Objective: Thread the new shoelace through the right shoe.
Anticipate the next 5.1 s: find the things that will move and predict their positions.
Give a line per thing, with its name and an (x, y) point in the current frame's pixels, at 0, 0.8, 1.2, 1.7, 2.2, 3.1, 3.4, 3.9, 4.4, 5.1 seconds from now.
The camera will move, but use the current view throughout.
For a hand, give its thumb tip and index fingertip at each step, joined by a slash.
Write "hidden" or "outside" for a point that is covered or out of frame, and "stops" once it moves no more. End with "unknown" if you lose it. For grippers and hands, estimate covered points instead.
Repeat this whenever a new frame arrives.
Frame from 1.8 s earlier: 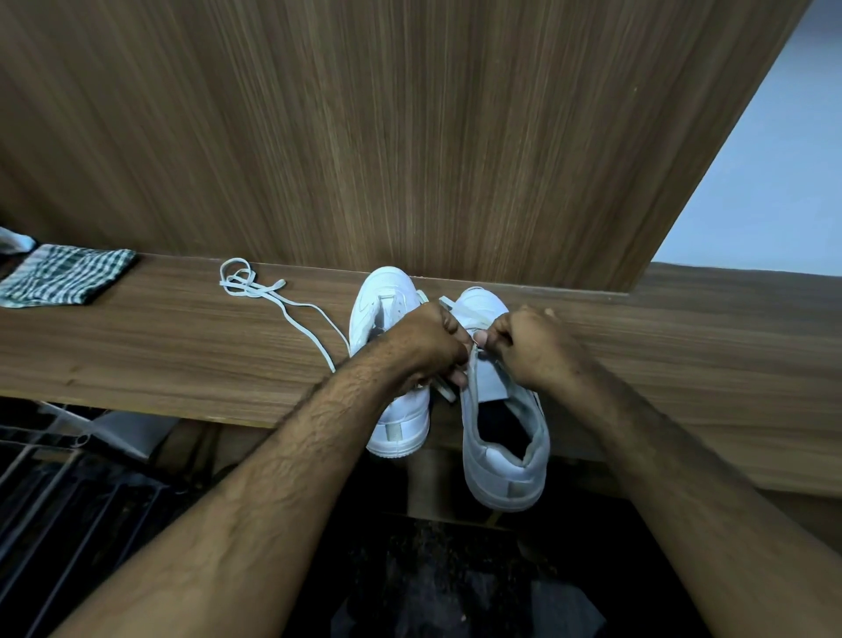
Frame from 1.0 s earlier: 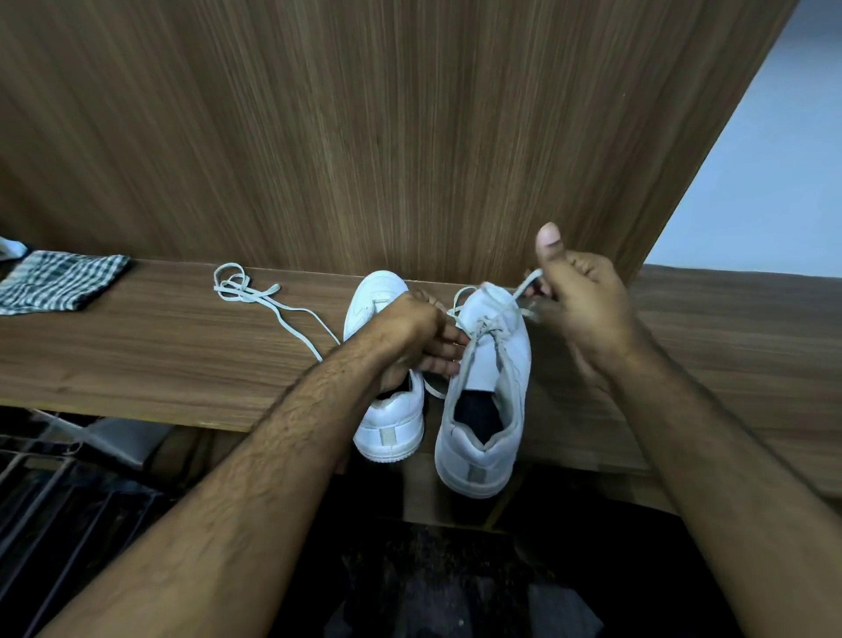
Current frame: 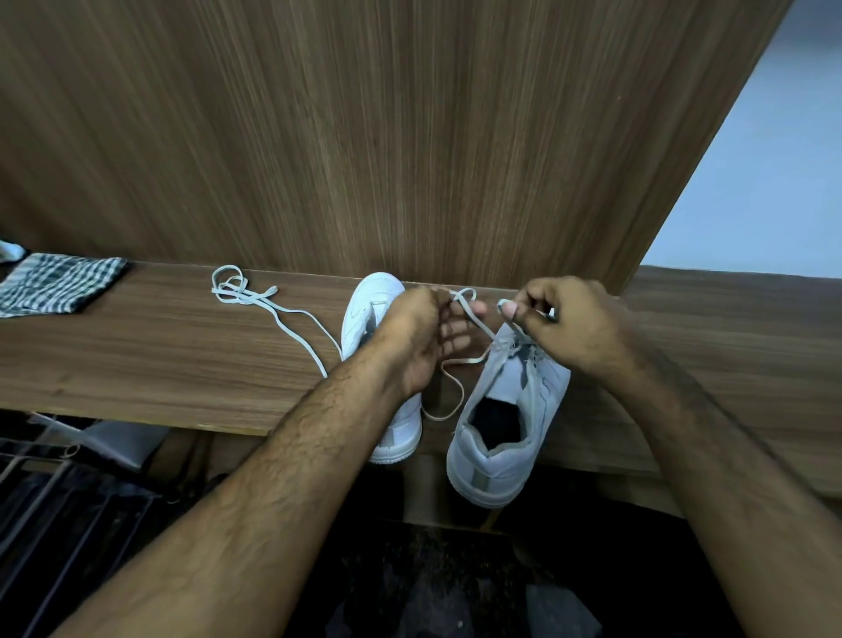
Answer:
white sneaker: (509, 405) (505, 400) (505, 400) (494, 404) stops
white shoelace: (489, 334) (513, 341) (486, 337) (498, 341) (482, 342) (485, 348) (478, 352) (471, 351) (465, 324) (455, 304)
left hand: (449, 300)/(473, 300) (490, 335)/(463, 358) (433, 276)/(433, 286) (486, 343)/(472, 344) (433, 375)/(455, 388) (478, 356)/(461, 369) (452, 375)/(439, 388) (455, 365)/(449, 353) (445, 233)/(495, 276) (394, 202)/(461, 228)
right hand: (503, 300)/(517, 317) (536, 254)/(527, 298) (524, 321)/(547, 346) (512, 314)/(511, 319) (493, 340)/(492, 330) (499, 366)/(497, 343) (496, 362)/(505, 362) (482, 352)/(494, 362) (497, 278)/(484, 317) (508, 255)/(501, 271)

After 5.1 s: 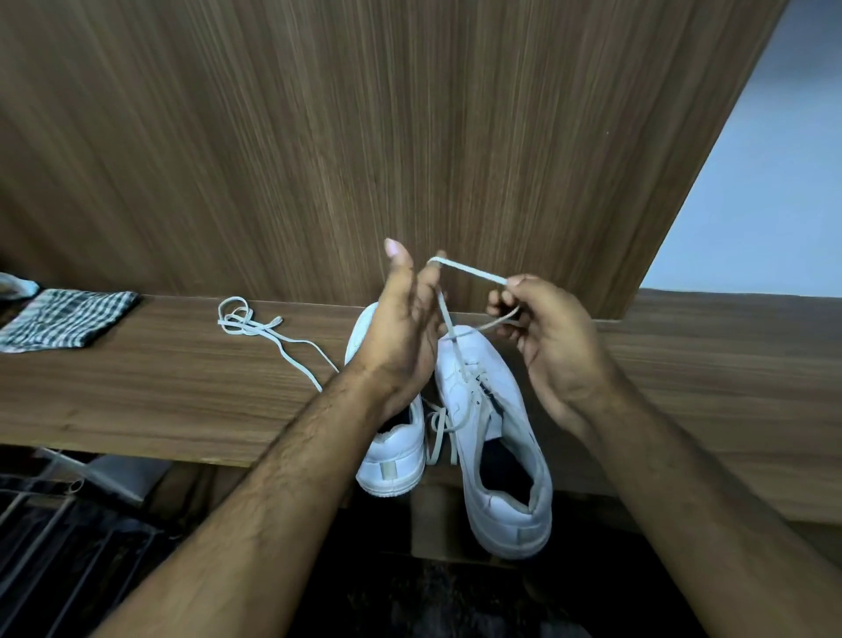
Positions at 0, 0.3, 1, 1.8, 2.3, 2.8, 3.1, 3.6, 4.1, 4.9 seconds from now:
white shoelace: (455, 335) (457, 288) (472, 374) (465, 377) (462, 383) (478, 385) (493, 381) (499, 382) (487, 378) (490, 380)
left hand: (393, 239)/(460, 260) (376, 255)/(383, 282) (495, 335)/(484, 358) (462, 338)/(469, 346) (454, 356)/(457, 363) (480, 373)/(467, 386) (482, 365)/(474, 374) (488, 370)/(480, 377) (473, 374)/(468, 385) (484, 350)/(466, 366)
right hand: (505, 287)/(499, 303) (546, 280)/(531, 308) (489, 327)/(508, 329) (515, 331)/(511, 337) (488, 405)/(497, 378) (497, 387)/(501, 393) (517, 391)/(508, 400) (508, 373)/(503, 396) (525, 316)/(514, 327) (535, 278)/(531, 309)

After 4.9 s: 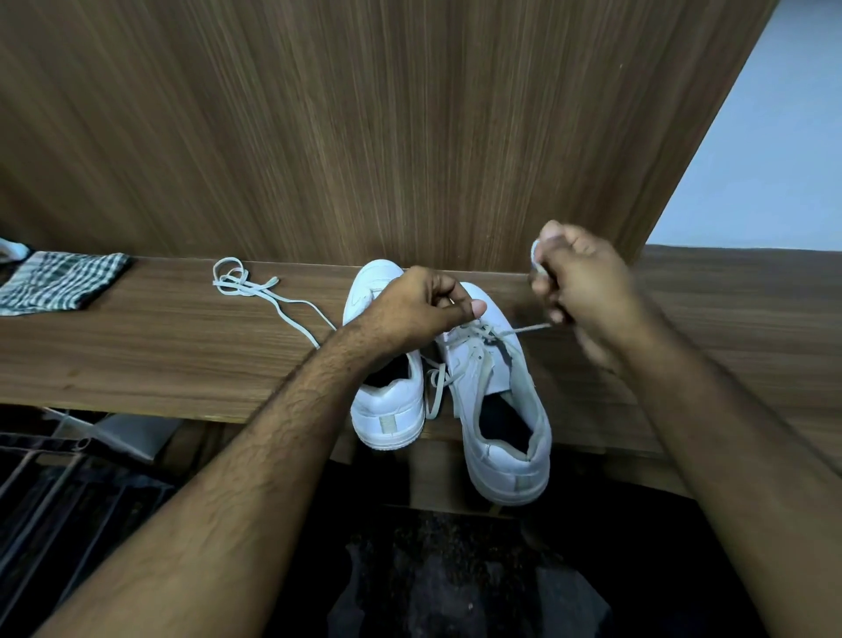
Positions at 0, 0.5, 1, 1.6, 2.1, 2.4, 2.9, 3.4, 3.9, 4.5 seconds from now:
white shoelace: (489, 334) (538, 303) (527, 313) (492, 336) (498, 328) (492, 308) (478, 310) (471, 313) (480, 329) (465, 333)
left hand: (484, 304)/(466, 321) (475, 284)/(464, 300) (473, 315)/(455, 324) (471, 353)/(457, 367) (489, 325)/(497, 306) (456, 211)/(480, 225) (478, 290)/(469, 320) (461, 299)/(433, 258) (463, 380)/(460, 368) (447, 368)/(458, 356)
right hand: (539, 226)/(534, 259) (527, 239)/(521, 268) (526, 248)/(520, 275) (525, 327)/(543, 345) (501, 272)/(510, 315) (530, 242)/(527, 256) (509, 261)/(496, 272) (537, 252)/(537, 211) (492, 340)/(487, 342) (462, 350)/(474, 351)

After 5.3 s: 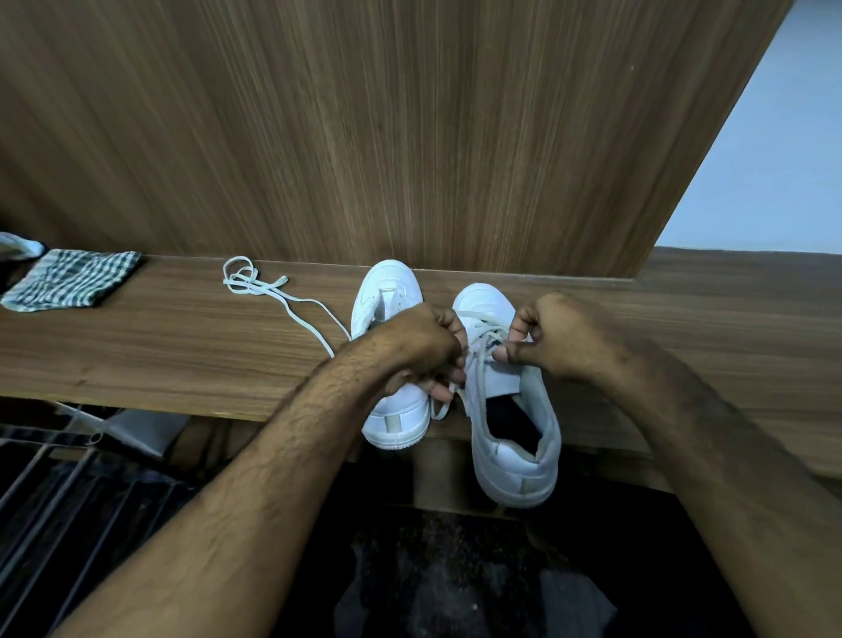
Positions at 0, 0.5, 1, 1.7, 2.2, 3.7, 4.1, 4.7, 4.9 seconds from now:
white sneaker: (505, 393) (480, 384) (485, 386) (485, 391) (483, 392) (492, 403) stops
white shoelace: (482, 334) (495, 316) (490, 331) (470, 338) (480, 332) (470, 352) (469, 355) (464, 316) (446, 306)
left hand: (451, 350)/(465, 348) (441, 313)/(448, 319) (415, 258)/(418, 263) (418, 245)/(410, 263) (464, 356)/(445, 369) (468, 365)/(453, 364) (481, 350)/(476, 362) (419, 208)/(481, 216) (332, 194)/(418, 213)
right hand: (489, 351)/(523, 351) (560, 200)/(564, 274) (504, 288)/(515, 324) (487, 340)/(514, 345) (499, 272)/(497, 297) (499, 356)/(494, 335) (500, 357)/(494, 334) (483, 262)/(471, 296) (537, 214)/(528, 260)

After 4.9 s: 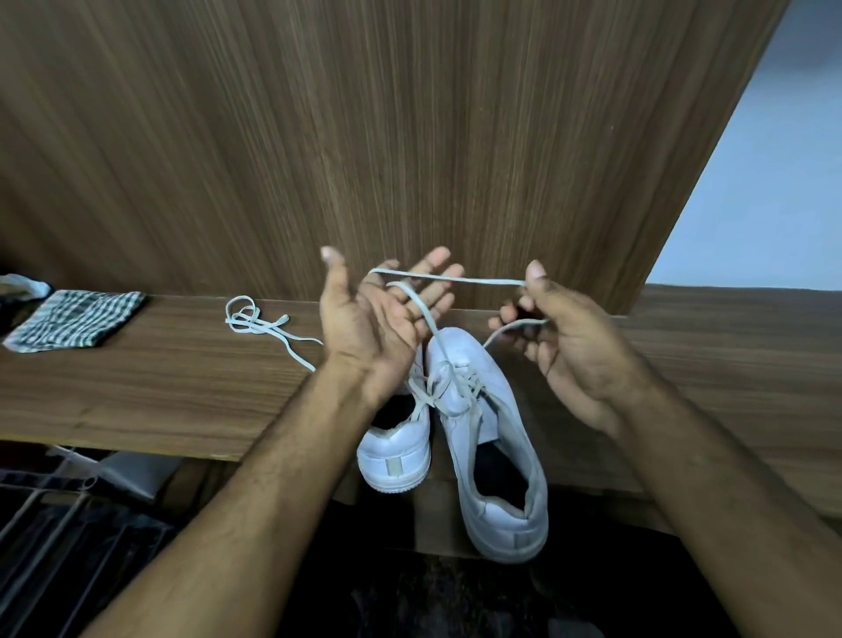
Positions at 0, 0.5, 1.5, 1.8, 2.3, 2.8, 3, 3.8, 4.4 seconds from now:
white shoelace: (445, 349) (448, 374) (451, 378) (458, 360) (465, 373) (491, 373) (494, 373) (468, 380) (465, 382)
left hand: (336, 244)/(417, 259) (424, 258)/(445, 285) (490, 360)/(458, 334) (484, 376)/(466, 382) (468, 380)/(457, 390) (486, 381)/(472, 395) (491, 384)/(477, 397) (462, 308)/(462, 326) (456, 274)/(465, 327)
right hand: (529, 263)/(523, 306) (512, 303)/(496, 317) (475, 365)/(476, 387) (478, 367)/(493, 390) (506, 392)/(508, 403) (528, 391)/(518, 409) (512, 386)/(504, 408) (511, 356)/(529, 376) (492, 348)/(504, 346)

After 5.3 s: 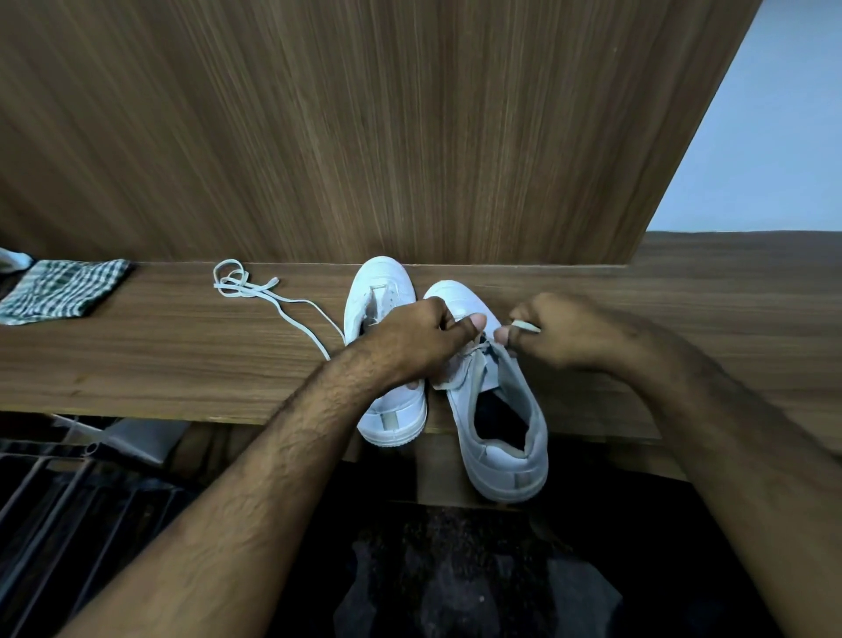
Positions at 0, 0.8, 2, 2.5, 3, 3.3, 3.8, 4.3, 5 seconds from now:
white sneaker: (493, 393) (494, 397) (491, 377) stops
white shoelace: (476, 345) (480, 332) (489, 328) (474, 279) (438, 291) (445, 293) (476, 311) (452, 313) (461, 319)
left hand: (484, 315)/(449, 342) (488, 351)/(465, 339) (486, 366)/(475, 316) (460, 218)/(475, 216) (365, 195)/(380, 239) (398, 237)/(385, 255) (492, 377)/(462, 338) (442, 357)/(456, 353) (465, 349)/(460, 348)
right hand: (495, 332)/(523, 354) (476, 290)/(495, 305) (490, 329)/(501, 328) (526, 237)/(527, 276) (528, 216)/(519, 240) (531, 215)/(503, 205) (487, 312)/(487, 319) (468, 323)/(472, 332) (466, 333)/(474, 318)

